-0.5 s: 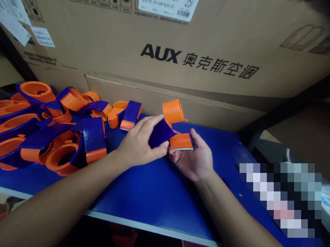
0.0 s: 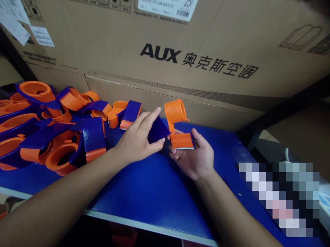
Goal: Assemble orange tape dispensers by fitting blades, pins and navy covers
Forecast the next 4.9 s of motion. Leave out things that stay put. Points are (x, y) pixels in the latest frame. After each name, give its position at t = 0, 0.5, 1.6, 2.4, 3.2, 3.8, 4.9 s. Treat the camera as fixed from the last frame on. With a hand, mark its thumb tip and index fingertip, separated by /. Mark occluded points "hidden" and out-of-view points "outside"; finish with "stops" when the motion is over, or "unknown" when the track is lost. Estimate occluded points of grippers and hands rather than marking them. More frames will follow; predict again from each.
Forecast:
orange tape dispenser body: (177, 124) (174, 127) (166, 139) (167, 150) (173, 145) (125, 139) (124, 160)
navy dispenser cover: (158, 131) (160, 132) (160, 144) (161, 140) (168, 134) (117, 135) (136, 152)
left hand: (161, 137)/(162, 108) (156, 136)/(170, 114) (155, 140)/(182, 128) (166, 148)/(178, 134) (172, 149)/(170, 123) (139, 155)/(133, 134) unknown
right hand: (190, 128)/(174, 130) (187, 126)/(172, 128) (175, 132)/(168, 144) (172, 140)/(174, 140) (190, 126)/(181, 136) (174, 132)/(169, 127) (165, 137)/(164, 132)

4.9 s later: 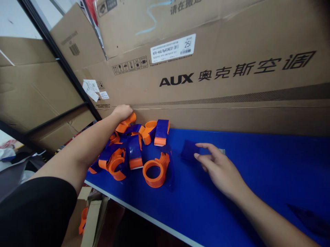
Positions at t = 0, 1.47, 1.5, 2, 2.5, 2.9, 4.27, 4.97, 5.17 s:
second orange tape dispenser body: hidden hidden hidden (289, 144) (270, 147) (257, 150) (274, 146) (255, 151) (250, 153)
serrated metal blade: (222, 152) (222, 152) (222, 152) (222, 152) hidden hidden hidden hidden (220, 162)
black roller pin: hidden (258, 216) (258, 216) (232, 184) (238, 199) (238, 199) (228, 173) (205, 155) (204, 154)

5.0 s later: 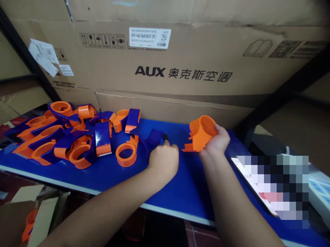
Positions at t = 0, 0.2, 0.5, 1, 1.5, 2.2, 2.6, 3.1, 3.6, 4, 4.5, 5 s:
second orange tape dispenser body: (196, 135) (193, 136) (185, 140) (187, 143) (181, 125) (179, 124) (180, 125) (183, 124) (185, 123) (183, 124) (184, 123) (186, 123)
serrated metal blade: hidden (175, 140) (165, 133) (167, 143) (164, 137) (160, 129) (156, 134) (160, 134) (161, 132) (157, 130) (158, 134) (158, 135)
left hand: (170, 151)/(171, 152) (172, 142)/(174, 144) (165, 134)/(168, 138) (168, 143)/(170, 150) (166, 136)/(167, 141) (163, 129)/(165, 133) (158, 127)/(159, 125) (158, 128)/(159, 125) (160, 131)/(159, 126) (155, 130)/(159, 129) (159, 131)/(158, 125) (158, 131)/(157, 125)

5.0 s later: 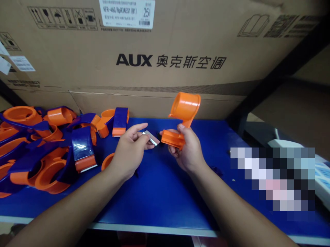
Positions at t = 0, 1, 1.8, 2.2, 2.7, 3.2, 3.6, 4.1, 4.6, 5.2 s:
serrated metal blade: (151, 138) (155, 138) (157, 139) (157, 140) (160, 140) (159, 142) (162, 146) (162, 143) (166, 151) (165, 150)
left hand: (150, 133)/(148, 124) (154, 133)/(153, 129) (155, 134)/(154, 129) (155, 135)/(154, 130) (156, 135)/(156, 131) (156, 137)/(156, 132) (161, 145)/(161, 135) (160, 146)/(158, 137) (164, 155)/(165, 153) (162, 154)/(158, 147)
right hand: (178, 121)/(176, 127) (181, 120)/(178, 129) (184, 120)/(180, 128) (185, 121)/(181, 129) (187, 121)/(181, 129) (182, 123)/(181, 129) (179, 124)/(176, 131) (182, 123)/(179, 131) (180, 126)/(176, 133) (179, 126)/(174, 134)

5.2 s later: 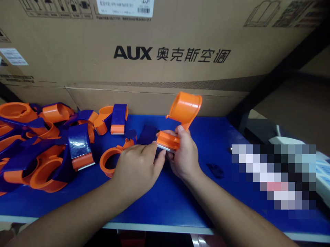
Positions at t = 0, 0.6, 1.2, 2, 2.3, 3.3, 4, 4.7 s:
second orange tape dispenser body: (181, 120) (212, 109) (194, 113) (173, 118) (169, 121) (167, 122) (170, 120) (172, 119)
serrated metal blade: (164, 148) (186, 129) hidden hidden hidden hidden hidden hidden
black roller pin: (159, 133) (159, 133) (169, 127) (160, 147) (160, 147) (160, 148) (162, 145) (164, 147)
left hand: (162, 151)/(157, 144) (159, 129)/(159, 124) (168, 133)/(170, 130) (161, 148)/(168, 140) (164, 150)/(167, 137) (159, 151)/(160, 146) (156, 145)/(163, 142) (158, 146)/(162, 149)
right hand: (179, 122)/(174, 131) (210, 110)/(203, 119) unknown

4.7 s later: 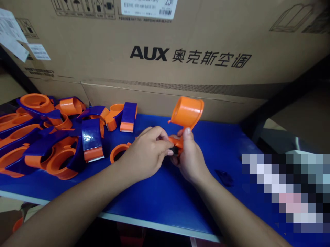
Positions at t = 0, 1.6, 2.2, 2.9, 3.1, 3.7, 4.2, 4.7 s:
second orange tape dispenser body: (185, 122) (182, 125) (191, 115) (188, 122) (188, 123) (185, 122) (182, 124) (180, 125)
serrated metal blade: hidden (170, 145) (173, 147) (178, 150) stops
black roller pin: (174, 150) (172, 141) (176, 143) (182, 145) stops
small navy side cap: (225, 178) hidden (185, 129) (156, 136) (157, 138) (162, 133) (165, 143) (167, 146)
left hand: (168, 148)/(172, 151) (252, 192)/(246, 185) (212, 122)/(220, 115) (163, 124)/(169, 123) (165, 127)/(171, 124) (171, 137)/(174, 121) (171, 149)/(186, 131) (170, 153)/(183, 137)

